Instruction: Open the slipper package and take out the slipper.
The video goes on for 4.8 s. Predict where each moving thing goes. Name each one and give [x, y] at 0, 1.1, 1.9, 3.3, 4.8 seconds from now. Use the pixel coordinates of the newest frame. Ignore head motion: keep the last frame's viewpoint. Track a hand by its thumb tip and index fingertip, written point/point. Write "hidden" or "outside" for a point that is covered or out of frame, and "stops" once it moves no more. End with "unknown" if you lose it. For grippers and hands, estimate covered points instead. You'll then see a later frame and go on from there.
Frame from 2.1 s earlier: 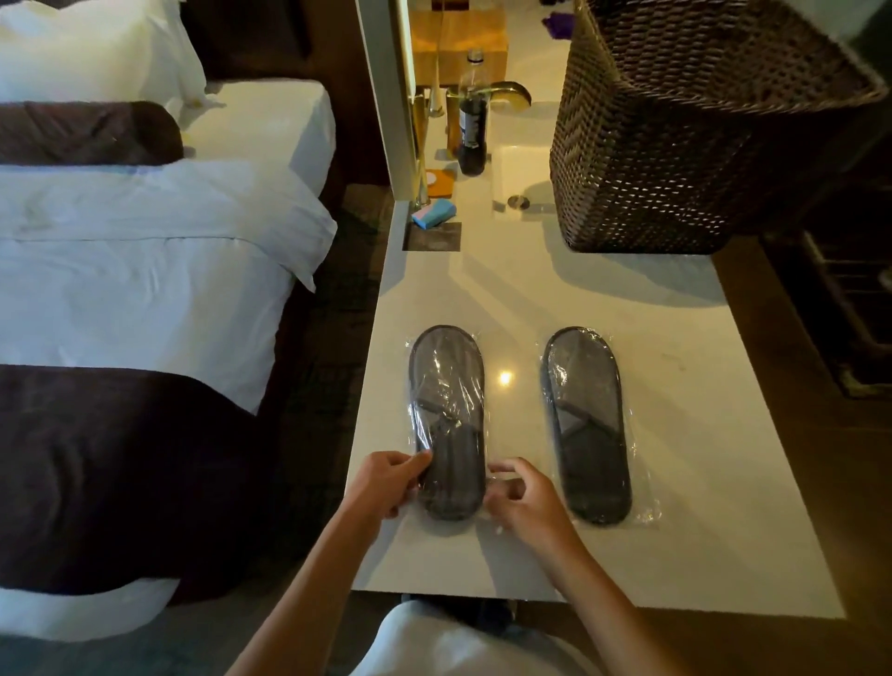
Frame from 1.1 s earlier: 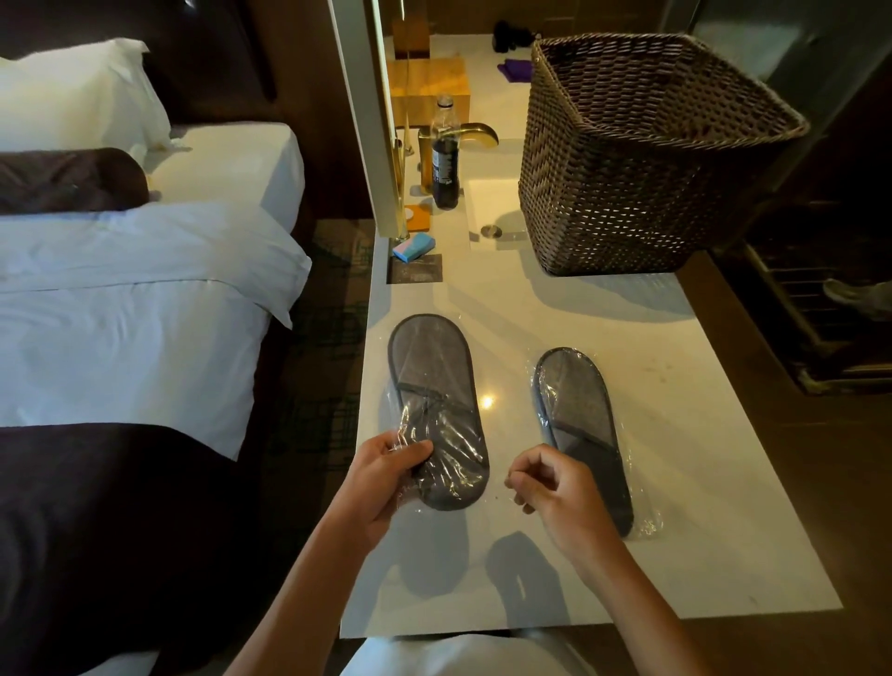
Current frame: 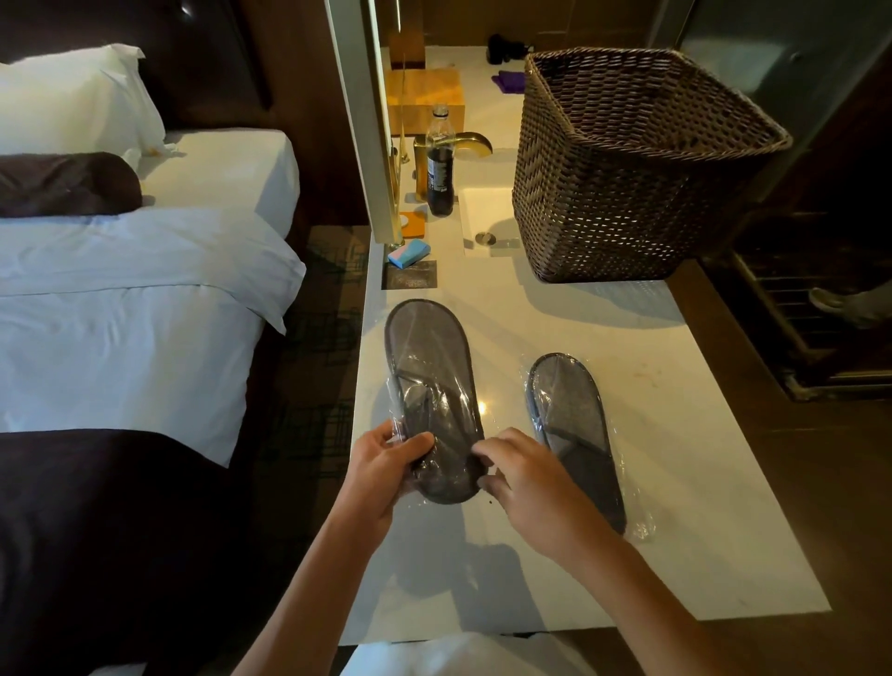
gray slipper pair: [433, 400] [406, 403] [420, 399] [489, 354] [443, 456]
clear plastic slipper wrapper: [433, 404] [409, 408] [419, 395] [453, 287] [454, 305]
left hand: [431, 435]/[426, 428] [411, 427]/[414, 429] [428, 417]/[429, 418] [437, 277]/[442, 279] [426, 462]/[409, 440]
right hand: [478, 472]/[467, 442] [444, 515]/[422, 513] [455, 464]/[455, 462] [498, 414]/[500, 406] [454, 491]/[475, 488]

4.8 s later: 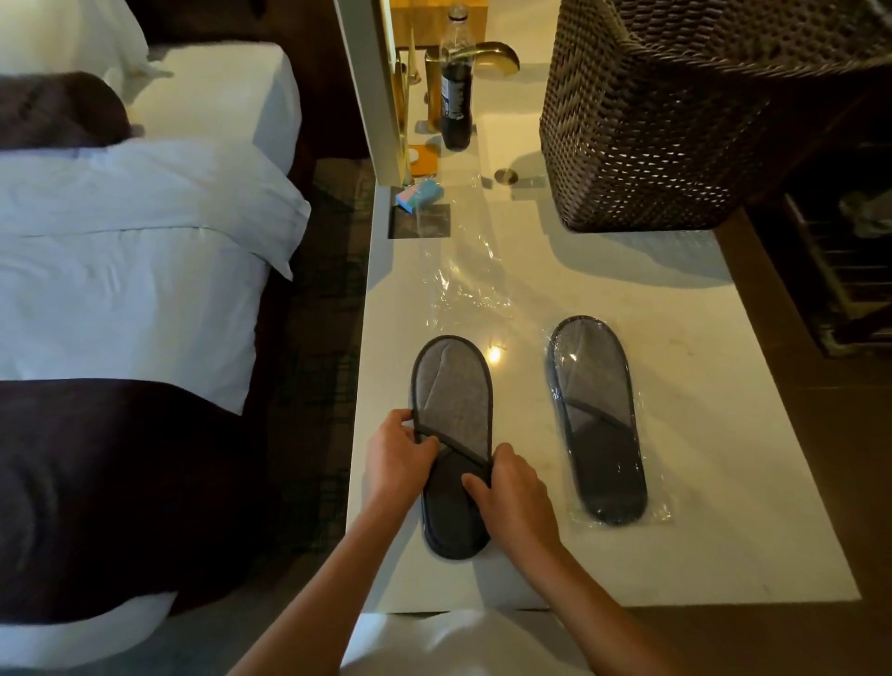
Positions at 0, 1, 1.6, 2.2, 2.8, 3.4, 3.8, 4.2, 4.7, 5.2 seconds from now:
gray slipper: [596, 420] [583, 422] [539, 386] [464, 341] [473, 334] [499, 359] [527, 399] [526, 382] [535, 380] [543, 369]
clear plastic slipper wrapper: [601, 424] [584, 426] [541, 391] [469, 350] [474, 342] [499, 361] [504, 349] [502, 317] [508, 280] [510, 259]
left hand: [435, 436]/[418, 411] [561, 444]/[560, 444] [539, 407]/[534, 409] [455, 367]/[455, 363] [469, 355]/[466, 351] [473, 315]/[472, 324] [463, 260]/[460, 266] [473, 272]/[476, 278] [484, 275]/[490, 283] [514, 273]/[510, 276]
right hand: [465, 468]/[487, 464] [635, 460]/[641, 442] [609, 473]/[607, 438] [566, 456]/[570, 457] [535, 452]/[518, 464] [553, 467]/[550, 487] [588, 523]/[576, 506] [575, 491]/[579, 467] [592, 484]/[582, 459] [574, 436]/[575, 422]

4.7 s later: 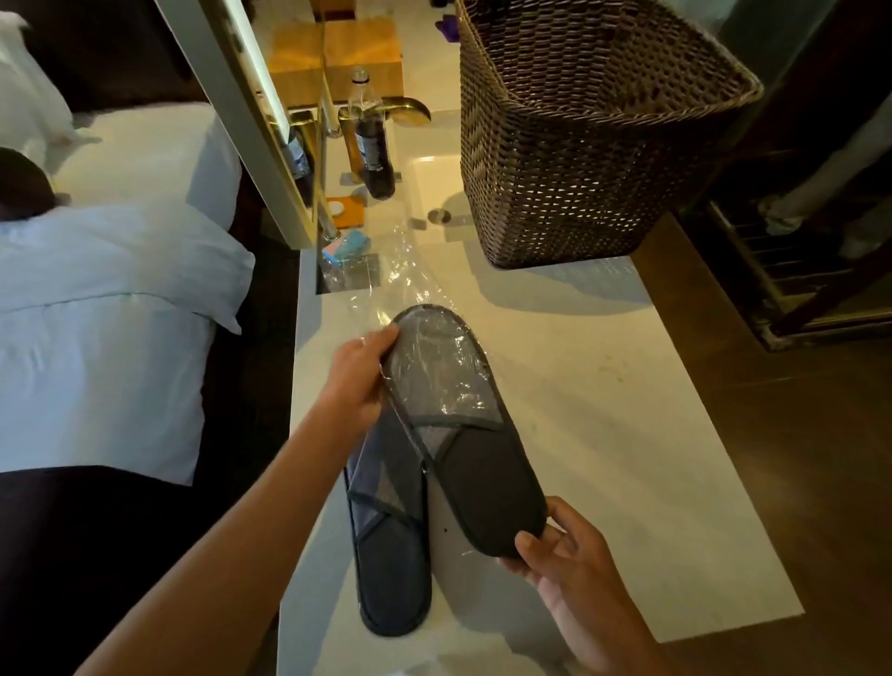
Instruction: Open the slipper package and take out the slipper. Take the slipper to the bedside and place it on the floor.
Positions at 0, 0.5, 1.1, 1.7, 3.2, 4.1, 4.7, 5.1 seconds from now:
gray slipper: [463, 429] [472, 410] [487, 420] [506, 441] outside outside hidden hidden
clear plastic slipper wrapper: [425, 332] [429, 308] [441, 265] [457, 292] hidden hidden hidden hidden
left hand: [399, 331]/[405, 339] [432, 324]/[430, 326] [432, 281]/[437, 278] [433, 280]/[411, 276] outside unknown
right hand: [511, 544]/[508, 512] [497, 490]/[501, 472] [514, 446]/[512, 434] [536, 473]/[533, 459] outside outside unknown

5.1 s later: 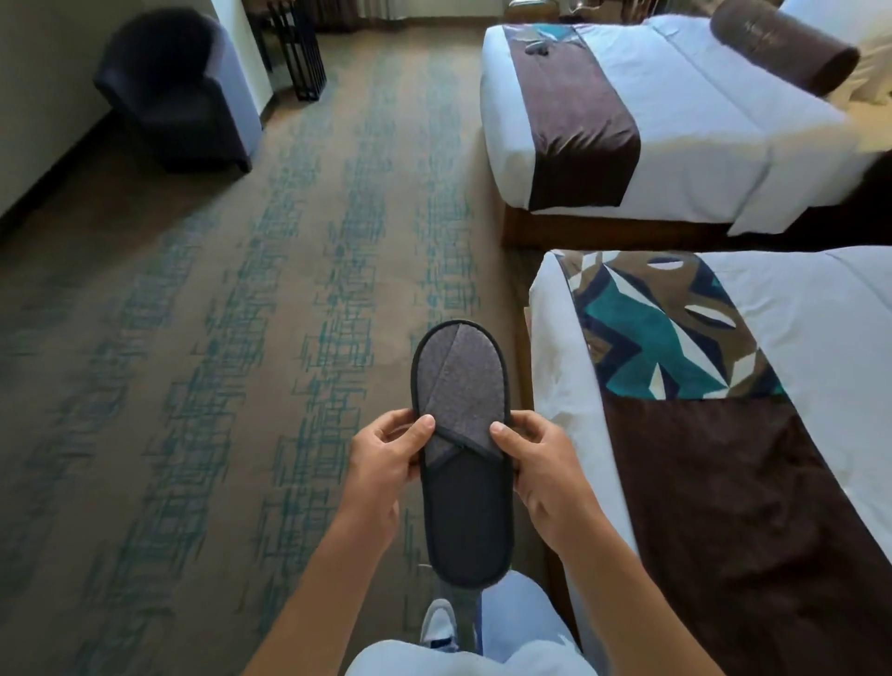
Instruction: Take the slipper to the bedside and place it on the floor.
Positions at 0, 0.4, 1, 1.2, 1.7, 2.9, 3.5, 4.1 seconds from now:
gray slipper: [463, 452] [481, 262] [504, 122] [524, 91] [635, 70] [800, 114] [742, 241] [706, 293]
left hand: [433, 421]/[433, 417] [465, 242]/[459, 242] [495, 113]/[490, 112] [518, 81]/[515, 82] [636, 59]/[637, 55] [808, 103]/[809, 109] [746, 235]/[750, 234] [709, 289]/[711, 288]
right hand: [489, 420]/[490, 415] [502, 241]/[500, 244] [520, 110]/[520, 107] [542, 81]/[538, 82] [655, 69]/[652, 69] [819, 113]/[812, 122] [751, 245]/[749, 244] [716, 296]/[711, 298]

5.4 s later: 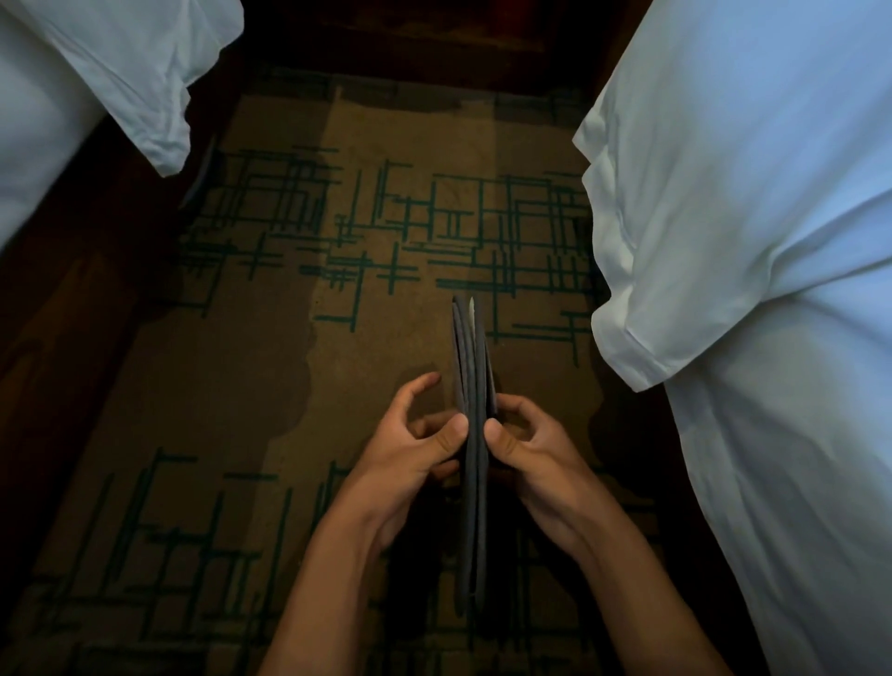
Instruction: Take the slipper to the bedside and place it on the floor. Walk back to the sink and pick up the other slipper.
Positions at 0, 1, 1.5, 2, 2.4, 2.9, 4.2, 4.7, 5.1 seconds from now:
gray slipper: [482, 446] [490, 401] [441, 368] [436, 375] stops
gray slipper: [464, 449] [444, 464] [421, 474] [431, 471] stops
left hand: [475, 425]/[451, 374] [415, 459]/[398, 441] [405, 487]/[389, 490] [419, 487]/[418, 513] [420, 483]/[422, 509] [417, 481]/[432, 510] unknown
right hand: [474, 429]/[473, 401] [495, 379]/[500, 352] [437, 351]/[427, 319] [431, 361]/[429, 328] [430, 363]/[432, 329] [430, 360]/[439, 335] unknown

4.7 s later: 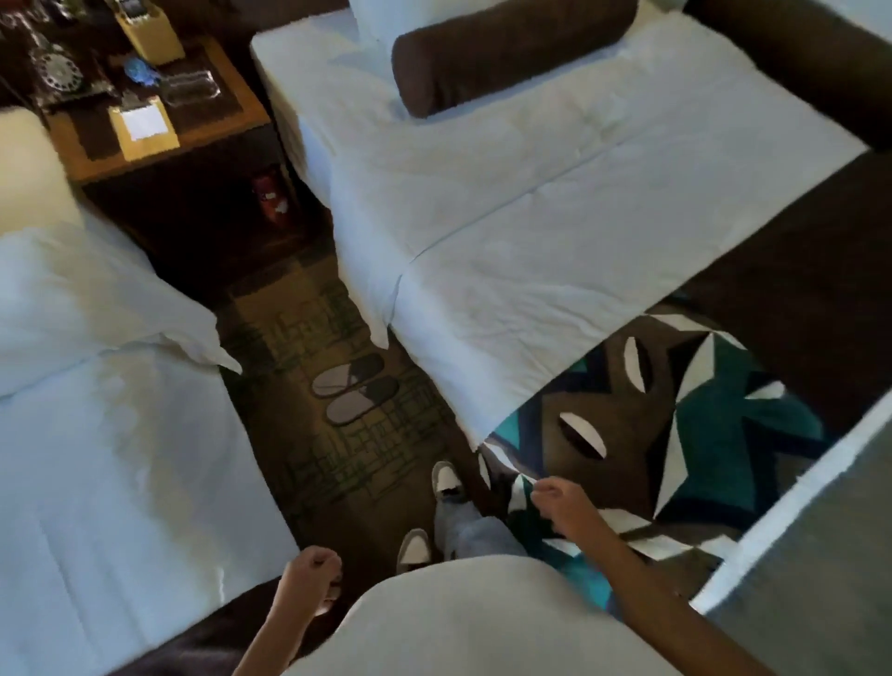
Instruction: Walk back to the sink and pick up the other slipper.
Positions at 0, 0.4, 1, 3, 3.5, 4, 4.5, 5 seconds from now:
left hand: [327, 572]/[331, 577] [453, 580]/[454, 584] outside outside unknown
right hand: [538, 501]/[533, 499] outside outside outside outside outside outside outside

